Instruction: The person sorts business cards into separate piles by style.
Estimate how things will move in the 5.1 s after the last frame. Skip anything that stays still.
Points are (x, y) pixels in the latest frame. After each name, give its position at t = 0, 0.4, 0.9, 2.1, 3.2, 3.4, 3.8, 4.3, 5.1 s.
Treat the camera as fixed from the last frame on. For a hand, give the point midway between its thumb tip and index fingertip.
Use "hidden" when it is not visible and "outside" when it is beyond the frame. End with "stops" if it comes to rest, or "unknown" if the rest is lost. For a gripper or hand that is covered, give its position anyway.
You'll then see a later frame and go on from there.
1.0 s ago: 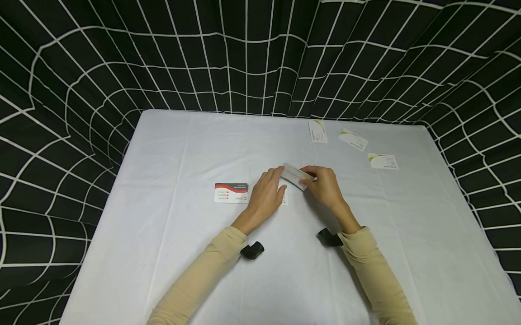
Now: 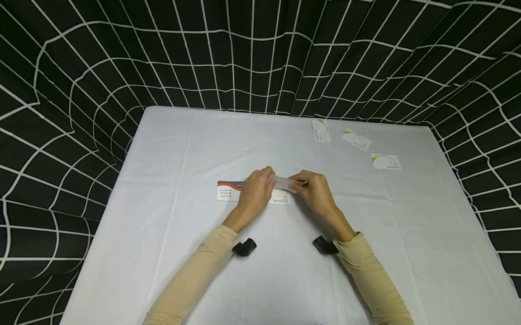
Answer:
white business card with yellow stripe: (284, 183) (280, 186) (279, 192) (277, 193) (284, 194) stops
white business card with yellow stripe: (387, 162) (387, 162) (387, 162) (387, 162) (387, 162) (387, 162) (385, 158) (380, 162) (321, 165)
left hand: (281, 180) (280, 184) (277, 187) (275, 189) (281, 189) (281, 189) (281, 190) (292, 189) (309, 171)
right hand: (295, 184) (289, 183) (291, 188) (290, 191) (355, 164) (374, 159) (391, 159) (391, 165) (337, 163)

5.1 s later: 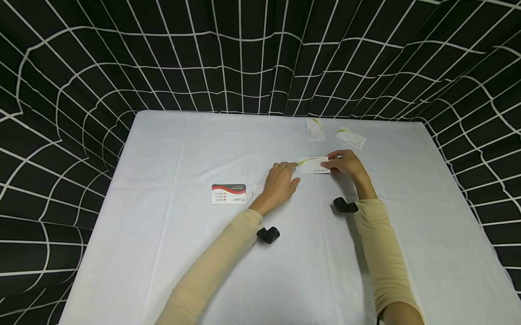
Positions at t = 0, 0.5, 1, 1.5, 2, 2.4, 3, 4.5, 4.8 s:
white business card with yellow stripe: (313, 165) (299, 167) (282, 180) (272, 195) (272, 195) (274, 195) stops
white business card with yellow stripe: (315, 129) (315, 129) (315, 129) (315, 129) (315, 129) (315, 129) (315, 129) (305, 131) (299, 143)
left hand: (303, 172) (298, 167) (283, 175) (274, 190) (274, 190) (274, 193) (300, 179) (304, 133) (297, 132)
right hand: (331, 162) (314, 163) (298, 176) (288, 187) (287, 188) (287, 190) (301, 177) (317, 131) (308, 140)

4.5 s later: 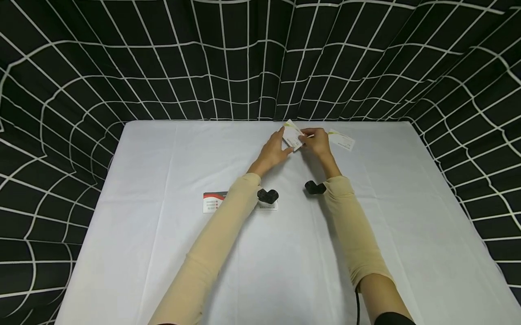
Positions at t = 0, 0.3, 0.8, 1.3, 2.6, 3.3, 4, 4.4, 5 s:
white business card with yellow stripe: (292, 135) (286, 148) (277, 158) (265, 183) (263, 201) stops
white business card with yellow stripe: (341, 140) (341, 140) (341, 140) (341, 140) (341, 140) (341, 140) (336, 138) (328, 143) (303, 151)
left hand: (293, 137) (286, 137) (279, 150) (267, 175) (262, 190) (293, 172) (300, 175) (297, 167) (296, 145)
right hand: (306, 135) (297, 143) (290, 152) (281, 175) (275, 192) (318, 157) (346, 139) (339, 144) (312, 147)

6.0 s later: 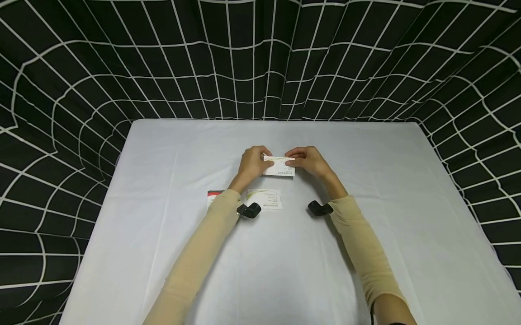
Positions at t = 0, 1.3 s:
white business card with yellow stripe: (279, 166) (264, 199)
left hand: (278, 158) (261, 191)
right hand: (292, 160) (283, 198)

